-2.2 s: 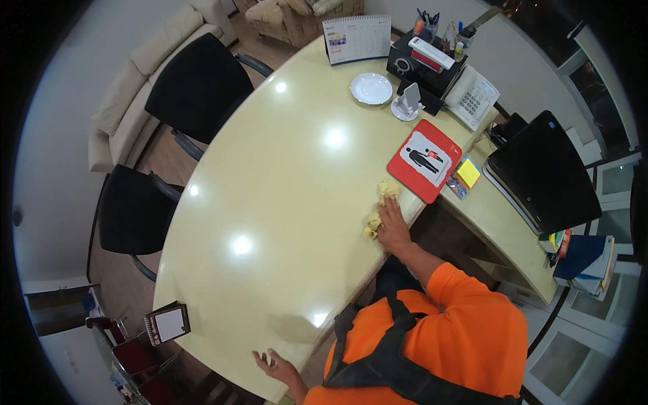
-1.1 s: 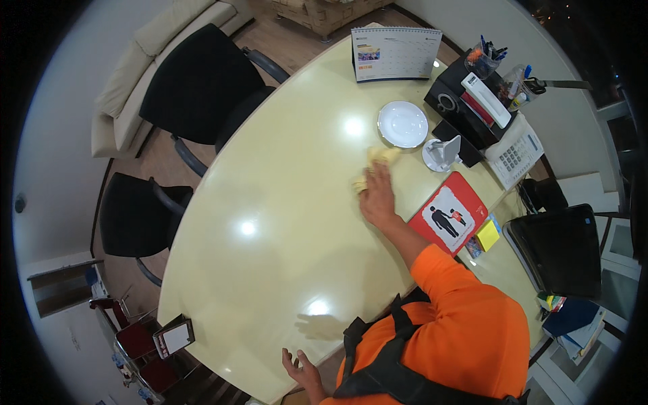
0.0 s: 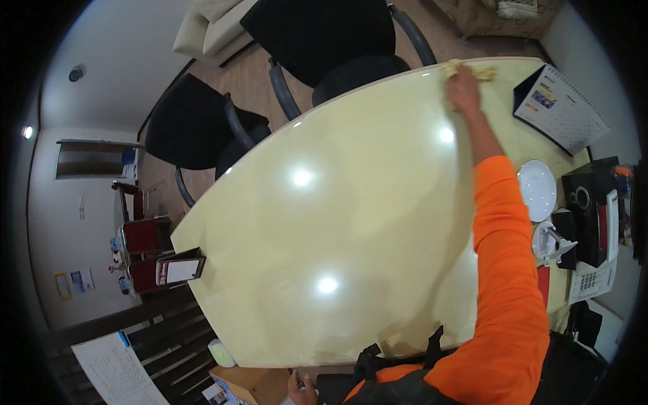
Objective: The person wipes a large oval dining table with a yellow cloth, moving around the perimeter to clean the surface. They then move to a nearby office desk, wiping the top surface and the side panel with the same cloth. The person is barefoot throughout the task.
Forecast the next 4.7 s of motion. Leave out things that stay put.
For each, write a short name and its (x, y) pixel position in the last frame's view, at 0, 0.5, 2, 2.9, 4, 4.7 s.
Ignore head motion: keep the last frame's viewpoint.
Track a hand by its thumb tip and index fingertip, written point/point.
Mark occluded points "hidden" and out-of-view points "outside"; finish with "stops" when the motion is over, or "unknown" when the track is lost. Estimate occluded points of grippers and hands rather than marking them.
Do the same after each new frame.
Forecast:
yellow cloth: (459, 73) (268, 205) (338, 244) (394, 251) (306, 392) outside
left hand: (309, 377)/(299, 371) (297, 364)/(287, 355) (260, 378)/(256, 375) (268, 381)/(263, 376) (288, 380)/(286, 372) outside
right hand: (442, 78)/(446, 67) (280, 227)/(275, 221) (353, 264)/(346, 246) (409, 273)/(404, 254) (319, 394)/(302, 371) outside/(380, 386)

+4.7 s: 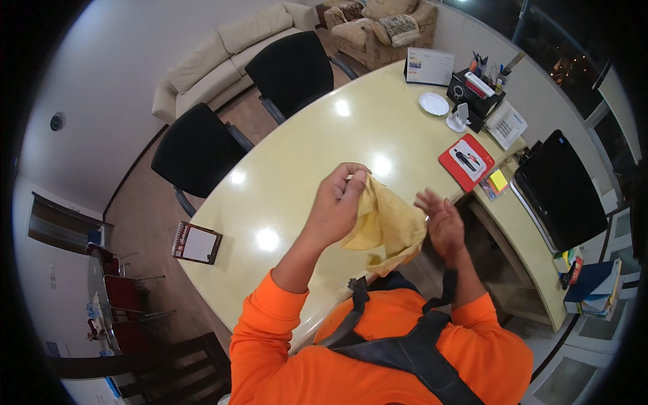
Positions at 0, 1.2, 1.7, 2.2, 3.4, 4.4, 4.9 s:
yellow cloth: (385, 225) (437, 219) (418, 216) (408, 148) (279, 152) (273, 200) (254, 319)
left hand: (367, 176)/(374, 180) (391, 197)/(396, 198) (398, 234)/(398, 229) (396, 198)/(387, 190) (301, 345)/(297, 345) (307, 363)/(304, 362) (298, 368)/(295, 367)
right hand: (446, 203)/(421, 195) (445, 221)/(435, 214) (405, 223)/(413, 211) (402, 143)/(409, 134) (279, 167)/(279, 160) (267, 212)/(265, 202) (262, 333)/(253, 330)

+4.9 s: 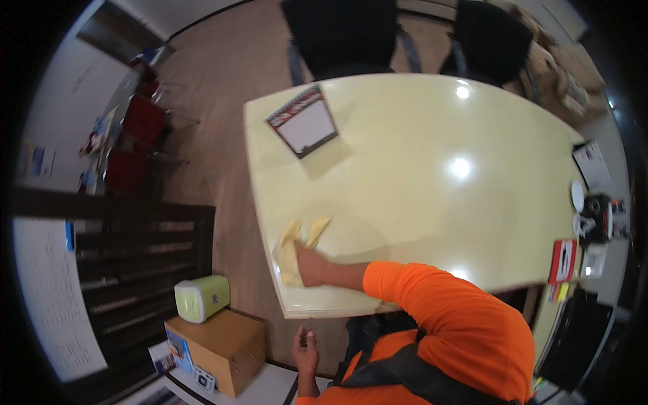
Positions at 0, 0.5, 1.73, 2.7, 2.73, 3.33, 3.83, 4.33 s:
yellow cloth: (293, 252) (446, 160) (499, 273) (531, 348) (527, 355) (542, 320) (514, 379) outside
left hand: (310, 334)/(304, 326) (317, 312)/(306, 302) (483, 274)/(485, 255) (534, 275)/(553, 261) (534, 275)/(553, 261) (538, 261)/(554, 244) (538, 289)/(553, 264) (538, 304)/(551, 282)
right hand: (294, 275)/(283, 263) (440, 158)/(439, 157) (490, 275)/(496, 268) (535, 342)/(535, 344) (531, 349)/(530, 351) (543, 311)/(548, 312) (515, 374)/(519, 375) outside

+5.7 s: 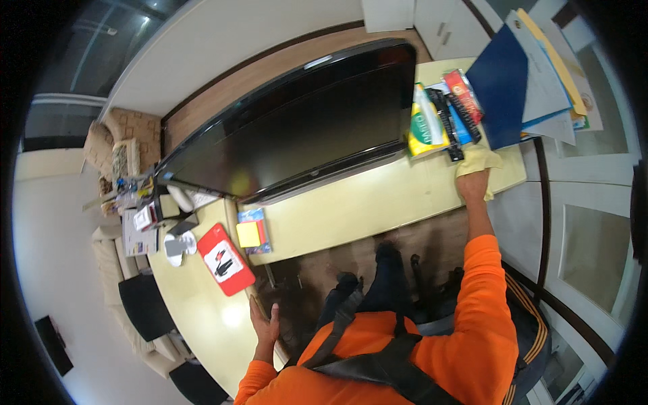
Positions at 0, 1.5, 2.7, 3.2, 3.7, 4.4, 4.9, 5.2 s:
yellow cloth: (478, 162) (445, 192) (309, 305) (241, 303) (240, 322) (295, 384) (265, 372) (247, 350)
left hand: (274, 308)/(251, 298) (291, 339)/(275, 331) (307, 393)/(298, 395) (321, 397)/(315, 401) outside outside (264, 386)/(268, 372) (231, 367)/(236, 356)
right hand: (461, 166)/(465, 154) (430, 202)/(441, 188) (296, 301)/(298, 298) (234, 303)/(229, 297) (252, 327)/(241, 323) (293, 386)/(297, 384) (261, 372)/(254, 366) (240, 328)/(242, 324)

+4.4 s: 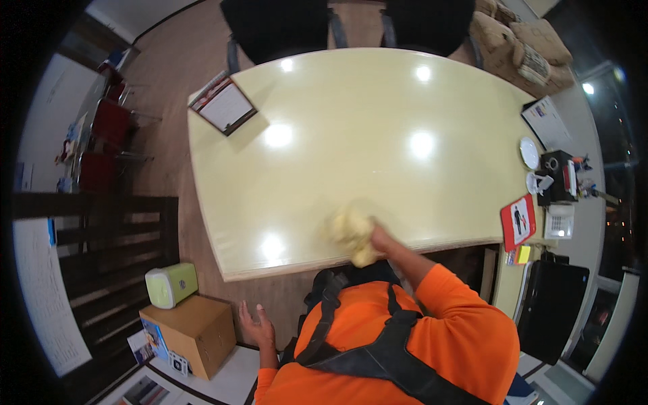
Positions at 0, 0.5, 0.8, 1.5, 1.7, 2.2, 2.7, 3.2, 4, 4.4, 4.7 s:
yellow cloth: (353, 231) (424, 223) (464, 216) (435, 181) (404, 155) (249, 267) (336, 229) (463, 163) (354, 47) (294, 120) (400, 122)
left hand: (259, 306)/(245, 300) (394, 204)/(397, 205) (465, 192)/(460, 194) (426, 169)/(421, 170) (387, 149)/(384, 151) (251, 289)/(237, 266) (326, 246)/(330, 218) (328, 204)/(326, 186) (273, 298)/(256, 294) (276, 302)/(258, 299) (264, 314)/(249, 310)
right hand: (354, 229)/(347, 229) (430, 220)/(430, 205) (482, 218)/(476, 213) (442, 169)/(469, 172) (411, 137)/(431, 125) (250, 266)/(231, 253) (344, 225)/(338, 205) (475, 151)/(489, 154) (347, 53)/(354, 43) (295, 126)/(288, 113) (405, 128)/(403, 113)

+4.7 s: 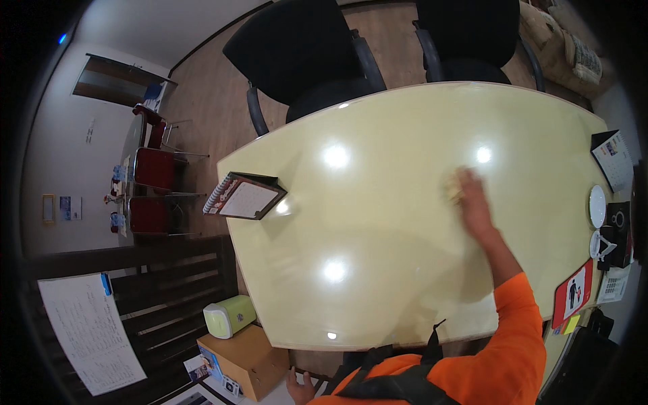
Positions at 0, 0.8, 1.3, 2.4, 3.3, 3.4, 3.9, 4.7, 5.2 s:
yellow cloth: (454, 188) (285, 298) (361, 221) (348, 247) (410, 300) (404, 304) (293, 315) (244, 183) (194, 163)
left hand: (307, 374)/(293, 368) (249, 338)/(242, 330) (248, 336)/(239, 328) (230, 326)/(225, 317) (229, 335)/(224, 327) (227, 330)/(222, 321) (217, 308)/(214, 300) (195, 268)/(194, 264) (176, 198)/(179, 197)
right hand: (459, 197)/(457, 176) (283, 300)/(276, 285) (358, 203)/(351, 184) (346, 256)/(346, 239) (407, 301)/(427, 295) (394, 304)/(414, 297) (286, 319)/(289, 308) (239, 188)/(242, 173) (199, 147)/(197, 154)

